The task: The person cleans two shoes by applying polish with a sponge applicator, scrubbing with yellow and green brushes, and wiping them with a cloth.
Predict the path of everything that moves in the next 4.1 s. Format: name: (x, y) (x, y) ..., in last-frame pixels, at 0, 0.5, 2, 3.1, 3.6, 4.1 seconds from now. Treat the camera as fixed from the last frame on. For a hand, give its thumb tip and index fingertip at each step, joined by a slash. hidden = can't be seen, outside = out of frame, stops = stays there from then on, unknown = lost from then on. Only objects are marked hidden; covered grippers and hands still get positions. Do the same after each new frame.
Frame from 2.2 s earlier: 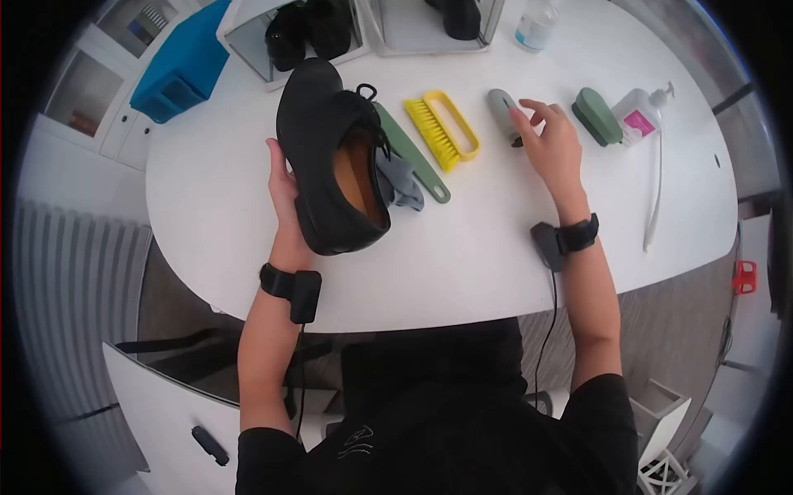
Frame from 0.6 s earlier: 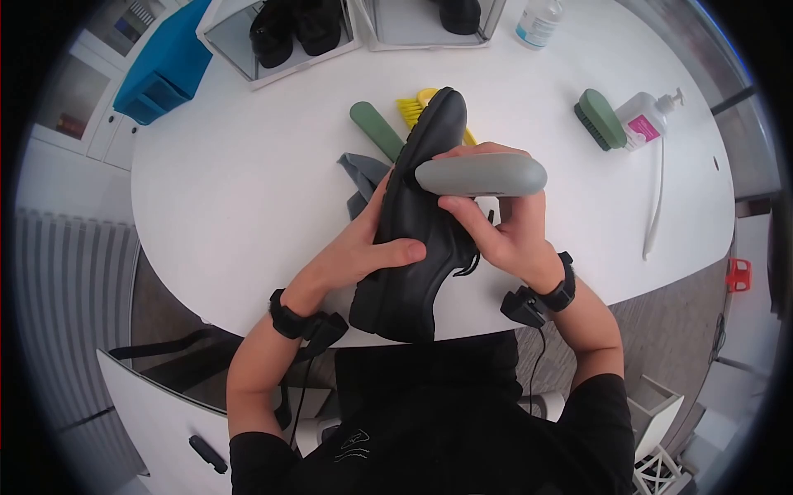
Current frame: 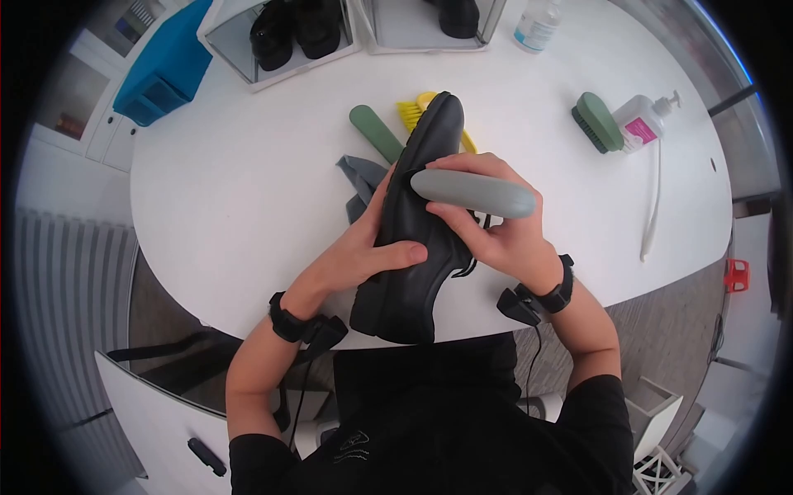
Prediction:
matte black leather shoe: (411, 225) (430, 225) (414, 220) (404, 231) (416, 230) (410, 220)
gray shoe polish applicator bottle: (471, 193) (533, 95) (552, 125) (460, 184) (544, 97) (480, 181)
left hand: (427, 249)/(406, 164) (437, 266)/(415, 169) (391, 233)/(410, 204) (391, 231)/(412, 206) (384, 238)/(410, 215) (381, 215)/(408, 203)
right hand: (437, 206)/(440, 167) (494, 123)/(511, 103) (510, 156)/(520, 123) (446, 210)/(452, 169) (512, 120)/(524, 106) (470, 201)/(468, 167)

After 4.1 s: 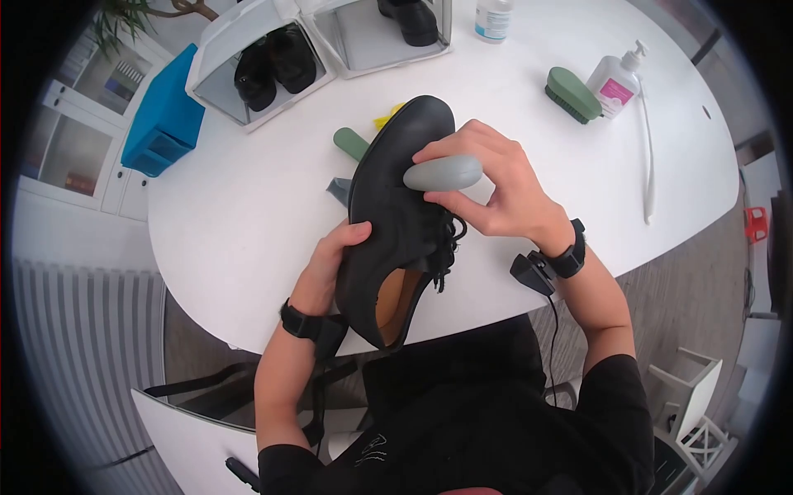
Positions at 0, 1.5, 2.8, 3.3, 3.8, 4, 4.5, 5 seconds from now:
matte black leather shoe: (396, 223) (392, 220) (392, 218) (369, 205) (382, 215) (366, 209) (376, 217) (363, 207)
gray shoe polish applicator bottle: (442, 173) (498, 96) (497, 85) (450, 161) (488, 73) (489, 114) (485, 112) (504, 84)
left hand: (365, 222)/(395, 208) (358, 222)/(399, 211) (348, 217)/(405, 221) (318, 201)/(388, 193) (318, 204)/(403, 201) (311, 193)/(391, 188) (322, 196)/(401, 197) (320, 189)/(390, 187)
right hand: (438, 193)/(426, 162) (466, 137)/(469, 106) (458, 122)/(474, 93) (419, 189)/(421, 157) (462, 105)/(481, 83) (447, 149)/(456, 117) (439, 146)/(451, 114) (472, 111)/(479, 90)

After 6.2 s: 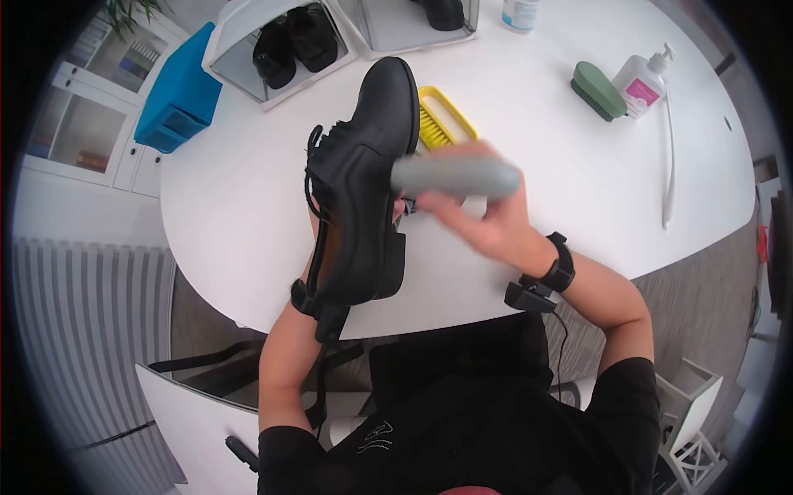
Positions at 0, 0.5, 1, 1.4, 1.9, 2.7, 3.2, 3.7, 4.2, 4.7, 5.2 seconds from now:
matte black leather shoe: (362, 183) (371, 181) (385, 185) (390, 185) (370, 178) (351, 172) (354, 182) (341, 180) (347, 185) (329, 178) (363, 163)
gray shoe polish applicator bottle: (454, 176) (432, 215) (473, 126) (464, 142) (428, 262) (410, 206) (430, 146) (385, 328) (428, 159) (406, 266) (488, 206)
left hand: (325, 172)/(390, 169) (321, 162)/(389, 150) (329, 169)/(404, 170) (351, 177)/(394, 174) (325, 159)/(397, 146) (315, 165)/(367, 138) (307, 166)/(367, 151) (307, 158)/(366, 138) (334, 172)/(363, 152) (302, 160)/(362, 137) (301, 152)/(355, 132)
right hand: (420, 212)/(418, 175) (404, 239)/(403, 205) (441, 154)/(446, 125) (431, 178)/(437, 146) (412, 279)/(399, 245) (391, 237)/(389, 200) (402, 178)/(400, 155) (399, 307)/(362, 290) (406, 182)/(398, 165) (386, 289)/(373, 247) (452, 231)/(457, 183)

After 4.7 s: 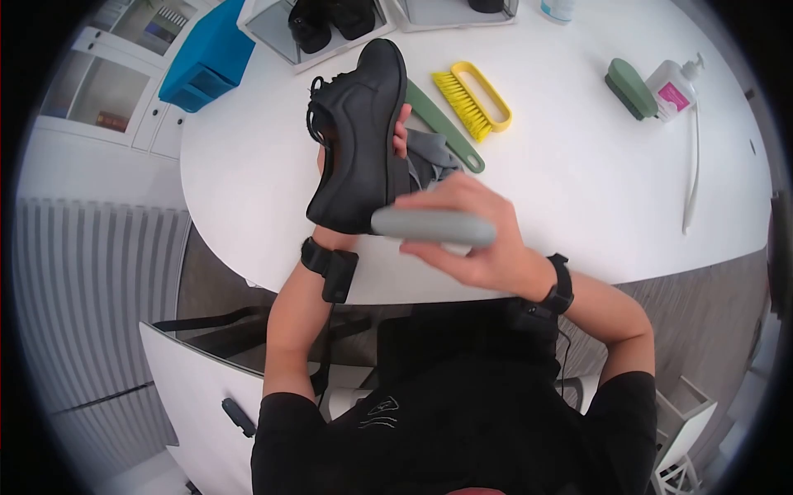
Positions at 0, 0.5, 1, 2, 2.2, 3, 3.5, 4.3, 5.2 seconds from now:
matte black leather shoe: (359, 139) (397, 126) (399, 129) (407, 137) (401, 142) (405, 151) (400, 147) (395, 149) (383, 133)
gray shoe polish applicator bottle: (432, 226) (525, 170) (488, 104) (427, 162) (421, 249) (444, 142) (478, 225) (460, 264) (540, 122)
left hand: (333, 118)/(396, 101) (334, 109)/(390, 97) (338, 112)/(402, 108) (353, 117)/(381, 92) (346, 116)/(368, 93) (347, 111)/(393, 106) (335, 108)/(396, 113) (329, 107)/(390, 106) (325, 110)/(386, 101)
right hand: (410, 249)/(402, 203) (485, 194)/(494, 145) (449, 128)/(469, 101) (405, 180)/(397, 140) (444, 245)/(384, 221) (421, 176)/(411, 145) (452, 227)/(421, 202) (480, 263)/(425, 247) (414, 235)/(420, 188)

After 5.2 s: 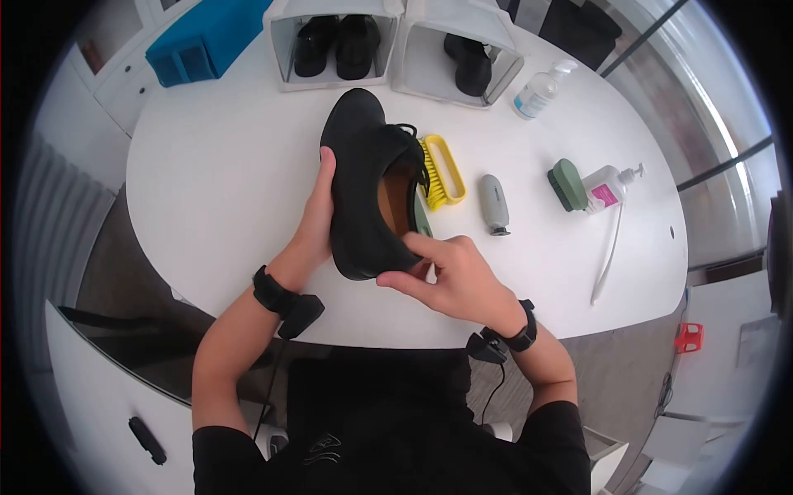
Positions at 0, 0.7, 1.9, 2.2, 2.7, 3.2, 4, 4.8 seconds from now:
matte black leather shoe: (369, 186) (440, 74) (431, 59) stops
glossy black leather shoe: (357, 47) (357, 47) (342, 48) (325, 88) (317, 157) (374, 195) (401, 230) (399, 231)
gray cleaning cloth: hidden (373, 217) (373, 217) (373, 217) (377, 214) (472, 160) (428, 135) (394, 190)
left hand: (325, 145)/(372, 154) (339, 153)/(339, 197) (328, 151)/(351, 158) (280, 134)/(346, 140) (284, 124)/(339, 133) (373, 175)/(385, 178) (415, 240)/(414, 198) (369, 189)/(422, 227)
right hand: (387, 284)/(399, 245) (444, 99)/(452, 80) (332, 64)/(354, 35) (325, 141)/(352, 106) (371, 230)/(374, 189) (491, 187)/(486, 162) (465, 172)/(442, 144) (459, 231)/(426, 205)

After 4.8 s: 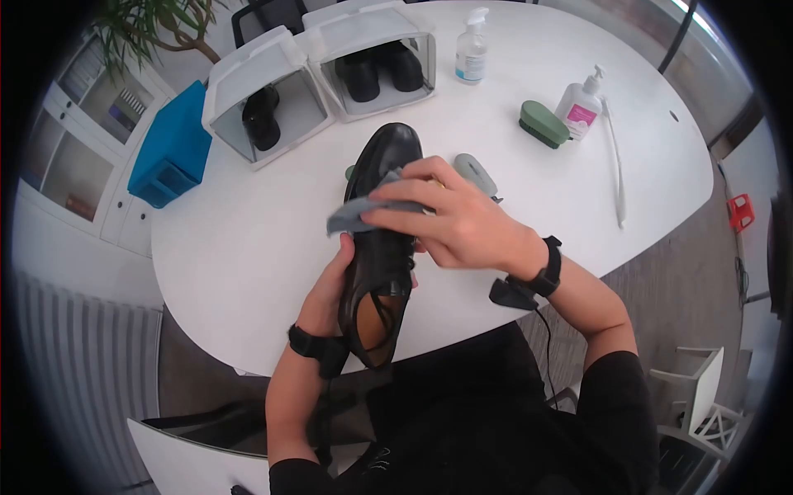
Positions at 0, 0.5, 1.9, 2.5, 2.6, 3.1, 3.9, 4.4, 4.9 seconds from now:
glossy black leather shoe: (379, 247) (375, 239) (356, 232) (354, 235) (354, 237) (323, 226) (345, 219) (344, 210) (334, 210)
gray cleaning cloth: (368, 213) (377, 160) (359, 198) (373, 169) (382, 167) (344, 259) (338, 205) (312, 216) (374, 266)
left hand: (334, 226)/(402, 235) (330, 212)/(404, 216) (380, 243)/(373, 205) (369, 235)/(383, 214) (359, 242)/(381, 219) (319, 210)/(351, 193) (298, 208)/(334, 193) (299, 211)/(329, 198) (274, 209)/(324, 189)
right hand: (424, 225)/(373, 220) (430, 187)/(410, 153) (394, 254)/(370, 211) (402, 215)/(374, 184) (409, 208)/(387, 176) (381, 302)/(341, 278) (327, 219)/(308, 204) (321, 248)/(303, 240) (390, 290)/(364, 286)

